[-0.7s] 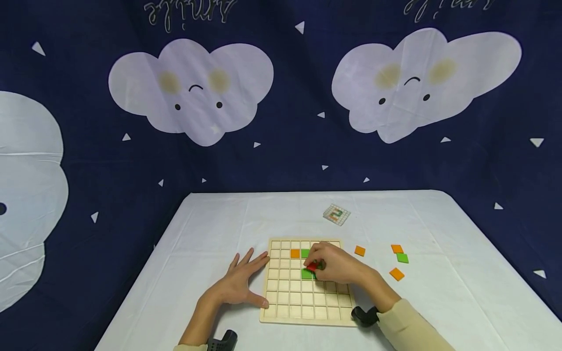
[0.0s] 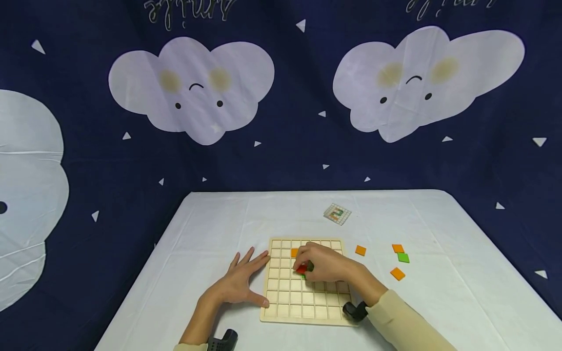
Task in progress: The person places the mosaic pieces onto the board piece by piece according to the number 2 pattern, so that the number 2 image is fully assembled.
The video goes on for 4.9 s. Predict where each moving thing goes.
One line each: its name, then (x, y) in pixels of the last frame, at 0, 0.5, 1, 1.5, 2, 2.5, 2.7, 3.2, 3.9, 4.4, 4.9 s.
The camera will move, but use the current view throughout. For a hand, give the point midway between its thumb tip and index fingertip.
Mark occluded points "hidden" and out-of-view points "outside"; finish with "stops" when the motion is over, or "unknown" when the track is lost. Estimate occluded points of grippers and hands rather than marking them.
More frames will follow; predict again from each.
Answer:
right hand: (302, 275) (297, 278) (294, 279) (294, 278) (294, 279) (296, 279) (298, 277) (308, 272) (323, 264) (335, 261) (350, 258)

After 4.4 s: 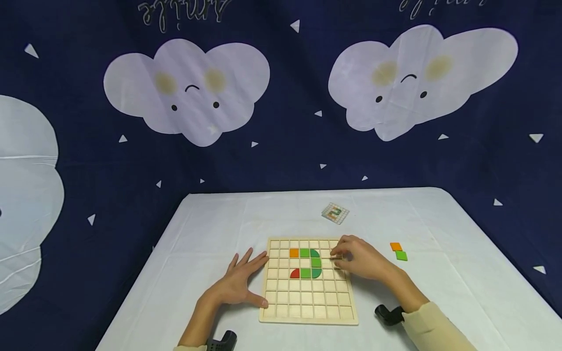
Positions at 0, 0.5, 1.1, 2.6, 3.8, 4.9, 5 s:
green square tile: (401, 255) (401, 255) hidden (402, 254) (404, 254) (375, 251) (370, 252)
right hand: (334, 261) (349, 257) (366, 260) (402, 257) (403, 255) (373, 252) (369, 253)

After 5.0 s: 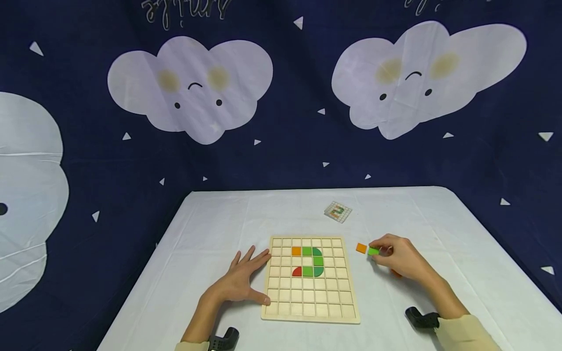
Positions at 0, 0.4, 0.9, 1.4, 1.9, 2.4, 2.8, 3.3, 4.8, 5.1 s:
green square tile: (373, 252) (366, 251) (353, 253) (339, 258) (327, 261) (320, 265) (314, 269) (304, 278) (297, 282) (297, 282)
right hand: (372, 253) (364, 253) (351, 255) (337, 259) (326, 262) (318, 268) (312, 272) (301, 280) stops

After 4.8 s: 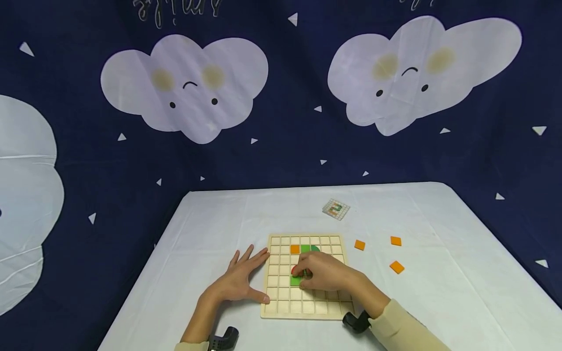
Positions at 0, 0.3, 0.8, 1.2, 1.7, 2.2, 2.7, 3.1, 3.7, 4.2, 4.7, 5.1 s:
orange square tile: (359, 245) (359, 245) (359, 245) (359, 245) (359, 245) (360, 244) (359, 247) (353, 249) (342, 255) (333, 257) (326, 262) (320, 266)
right hand: (297, 282) (298, 281) (318, 263) (338, 250) (352, 242) (360, 245) (360, 247) (353, 251) (341, 256) (333, 258) (325, 264) (319, 268)

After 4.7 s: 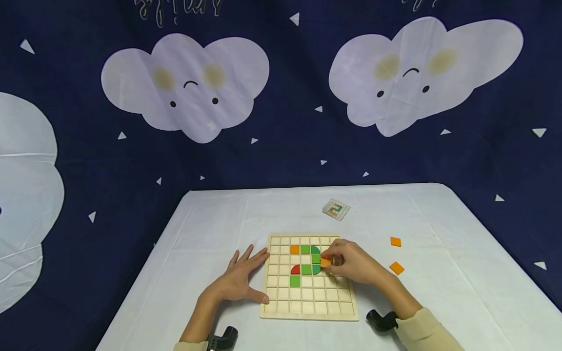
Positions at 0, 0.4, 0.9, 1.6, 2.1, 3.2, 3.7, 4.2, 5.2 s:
orange square tile: (326, 262) (320, 266) (309, 276) (300, 284) (295, 289) stops
right hand: (325, 264) (319, 268) (307, 278) (298, 286) (294, 292) (293, 295) (293, 294) (296, 284) (333, 258)

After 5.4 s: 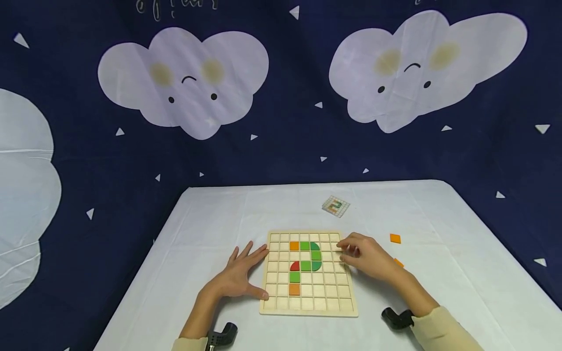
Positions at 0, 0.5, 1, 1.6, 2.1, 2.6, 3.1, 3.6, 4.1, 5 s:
orange square tile: (395, 238) (395, 238) (395, 238) (395, 238) (395, 239) (390, 241) (379, 243) (368, 247) (358, 252) (329, 267)
right hand: (340, 253) (355, 247) (374, 241) (392, 234) (394, 239) (390, 241) (379, 244) (368, 247) (357, 254) (328, 269)

